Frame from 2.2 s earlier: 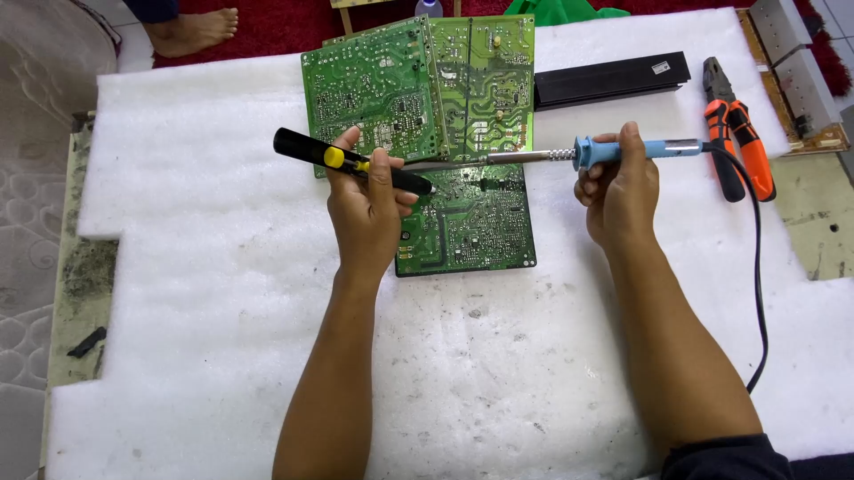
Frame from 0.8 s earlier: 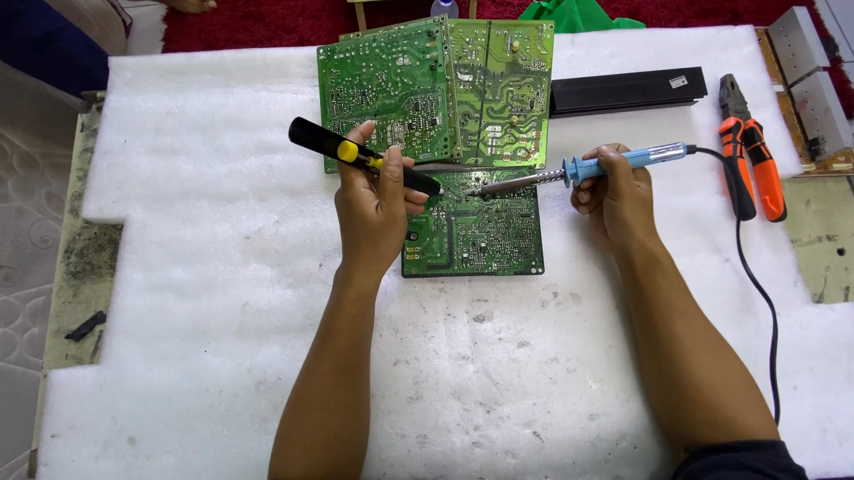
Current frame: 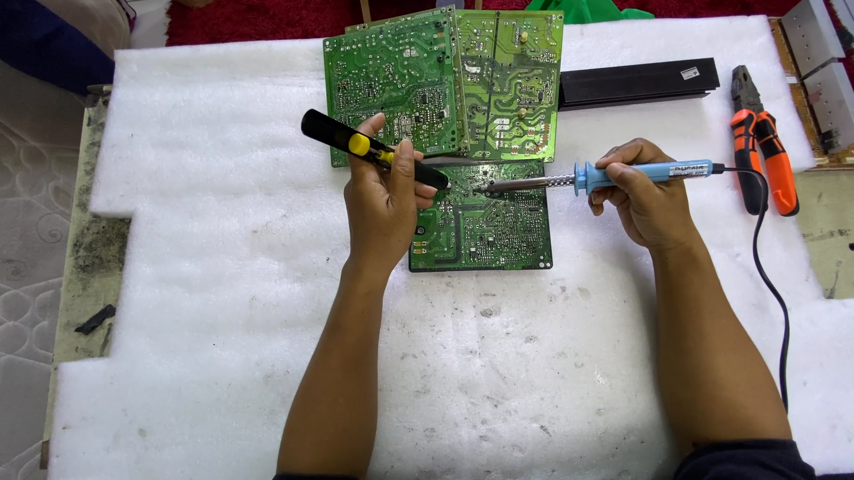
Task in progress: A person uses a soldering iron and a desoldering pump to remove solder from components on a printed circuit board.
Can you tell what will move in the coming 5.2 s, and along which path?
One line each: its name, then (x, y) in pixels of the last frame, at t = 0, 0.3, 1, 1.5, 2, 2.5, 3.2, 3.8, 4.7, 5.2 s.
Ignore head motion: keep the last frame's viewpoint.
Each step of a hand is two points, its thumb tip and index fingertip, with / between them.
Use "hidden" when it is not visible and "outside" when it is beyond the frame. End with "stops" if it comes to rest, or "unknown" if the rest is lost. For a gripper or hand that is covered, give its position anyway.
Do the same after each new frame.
blue soldering iron: (592, 177) (589, 187) (585, 186) (595, 169) (589, 183) (588, 195) (588, 169) stops
right hand: (610, 167)/(604, 166) (602, 184)/(604, 180) (597, 188)/(601, 180) (622, 139)/(603, 154) (600, 171)/(598, 174) (597, 202)/(596, 194) (612, 136)/(596, 159) (610, 135)/(599, 156) (604, 150)/(599, 166) (603, 148)/(595, 163)

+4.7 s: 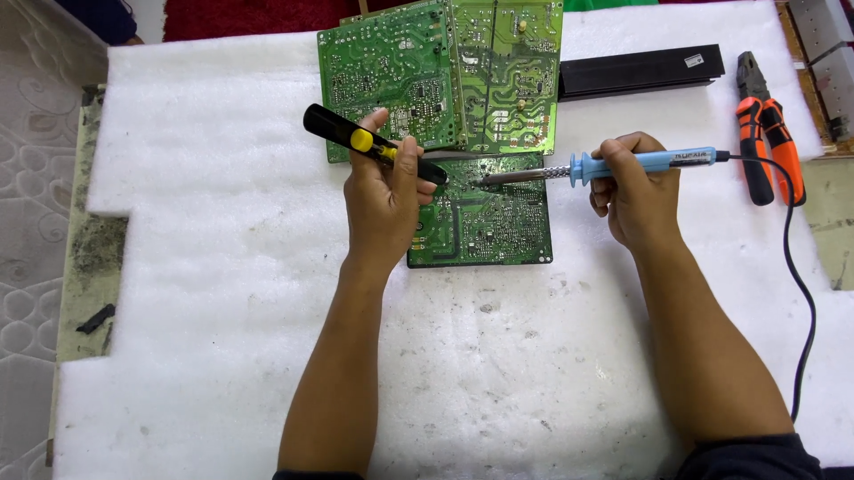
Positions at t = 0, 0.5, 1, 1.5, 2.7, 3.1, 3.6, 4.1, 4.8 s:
right hand: (605, 143)/(600, 160) (604, 140)/(596, 156) (599, 176)/(604, 173) (623, 128)/(605, 149) (610, 139)/(597, 162) (614, 140)/(603, 159) (608, 142)/(604, 159) (610, 140)/(602, 156) (601, 178)/(608, 178)

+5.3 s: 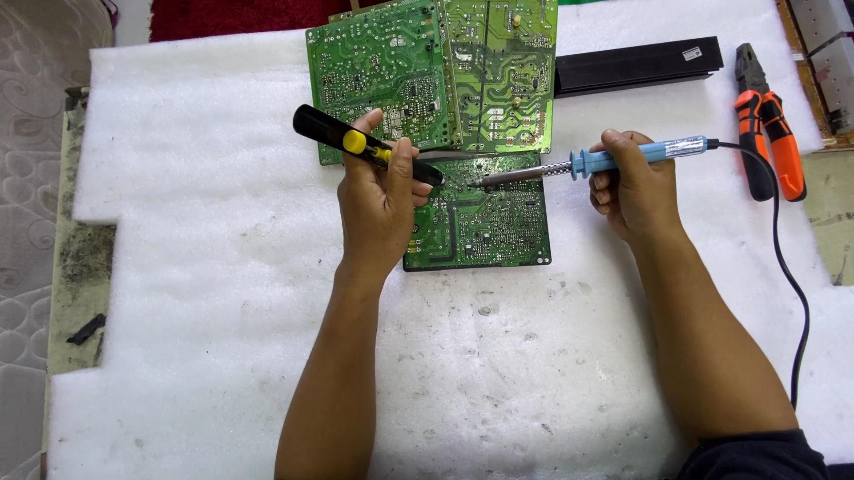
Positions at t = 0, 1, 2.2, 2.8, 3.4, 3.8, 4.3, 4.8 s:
blue soldering iron: (587, 163) (587, 165) (581, 177) (586, 165) (586, 163) (588, 170) (591, 162) (583, 180)
black and yellow desoldering pump: (368, 147) (370, 147) (350, 147) (358, 151) (362, 152) (368, 155) stops
left hand: (400, 147)/(378, 118) (400, 147)/(379, 121) (384, 142)/(358, 119) (387, 143)/(360, 118) (391, 144)/(366, 117) (399, 148)/(371, 120) stops
right hand: (606, 133)/(595, 154) (606, 134)/(598, 153) (592, 143)/(593, 162) (608, 128)/(595, 152) (605, 128)/(595, 153) (595, 150)/(599, 159) (608, 135)/(599, 150) (585, 166)/(597, 176)

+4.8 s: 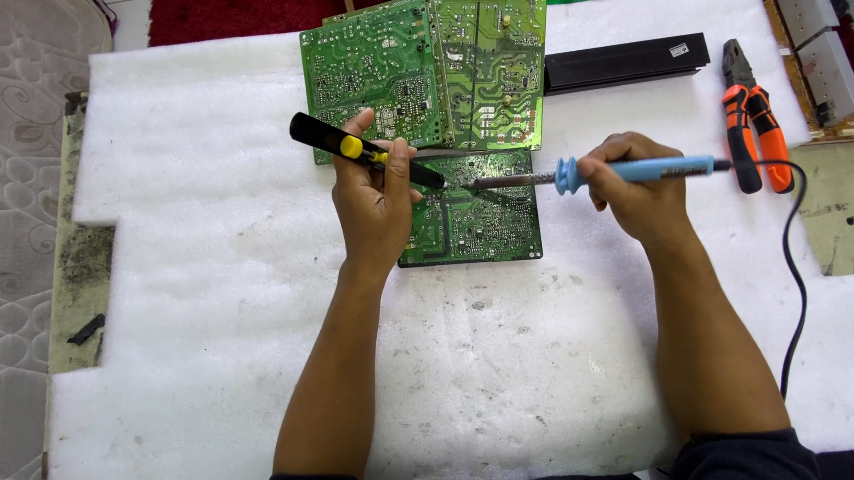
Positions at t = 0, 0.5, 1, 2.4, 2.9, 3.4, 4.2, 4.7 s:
blue soldering iron: (574, 175) (580, 161) (578, 161) (569, 159) (564, 155) (565, 163) (566, 172) (582, 159)
black and yellow desoldering pump: (367, 152) (366, 153) (367, 152) (340, 147) (346, 147) stops
left hand: (397, 146)/(368, 117) (396, 147)/(369, 119) (397, 147)/(369, 117) (366, 139)/(341, 115) (372, 143)/(347, 119) stops
right hand: (575, 162)/(587, 171) (593, 135)/(591, 151) (592, 134)/(587, 149) (599, 127)/(580, 148) (580, 135)/(577, 144) (592, 136)/(579, 149) (594, 134)/(578, 155) (616, 126)/(596, 145)

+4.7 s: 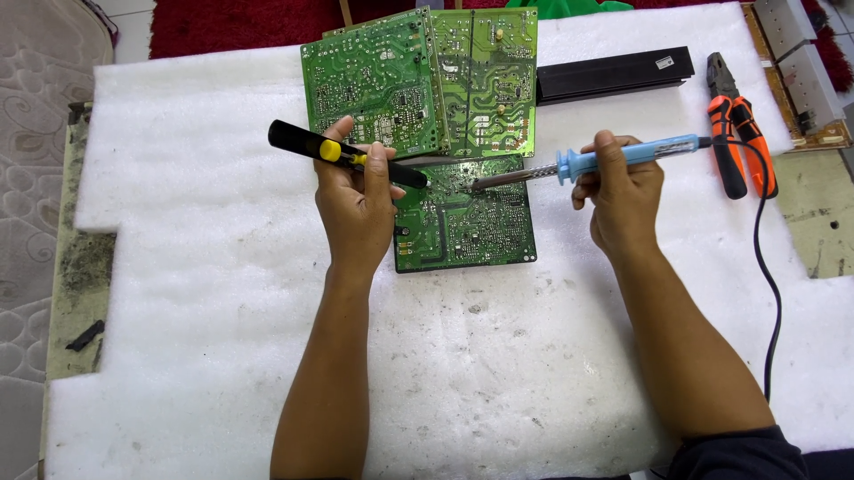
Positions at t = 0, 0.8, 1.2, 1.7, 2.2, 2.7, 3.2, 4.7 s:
right hand: (606, 134)/(587, 152) (594, 135)/(579, 154) (597, 136)/(584, 154) (587, 136)/(576, 156) (589, 136)/(578, 154) (573, 170)/(580, 170) (582, 146)/(577, 154) (594, 143)/(585, 156)

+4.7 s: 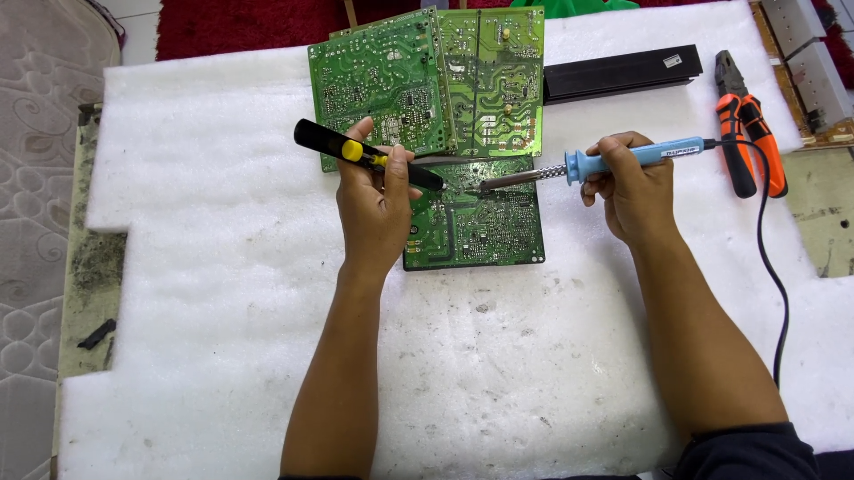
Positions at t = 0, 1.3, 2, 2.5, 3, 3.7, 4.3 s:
blue soldering iron: (582, 165) (592, 164) (565, 176) (566, 175) (584, 162) (573, 183) (581, 165)
right hand: (602, 141)/(592, 155) (625, 126)/(601, 151) (593, 137)/(573, 163) (593, 134)/(573, 160) (617, 127)/(590, 149) (580, 175)/(581, 178) (600, 142)/(590, 154)

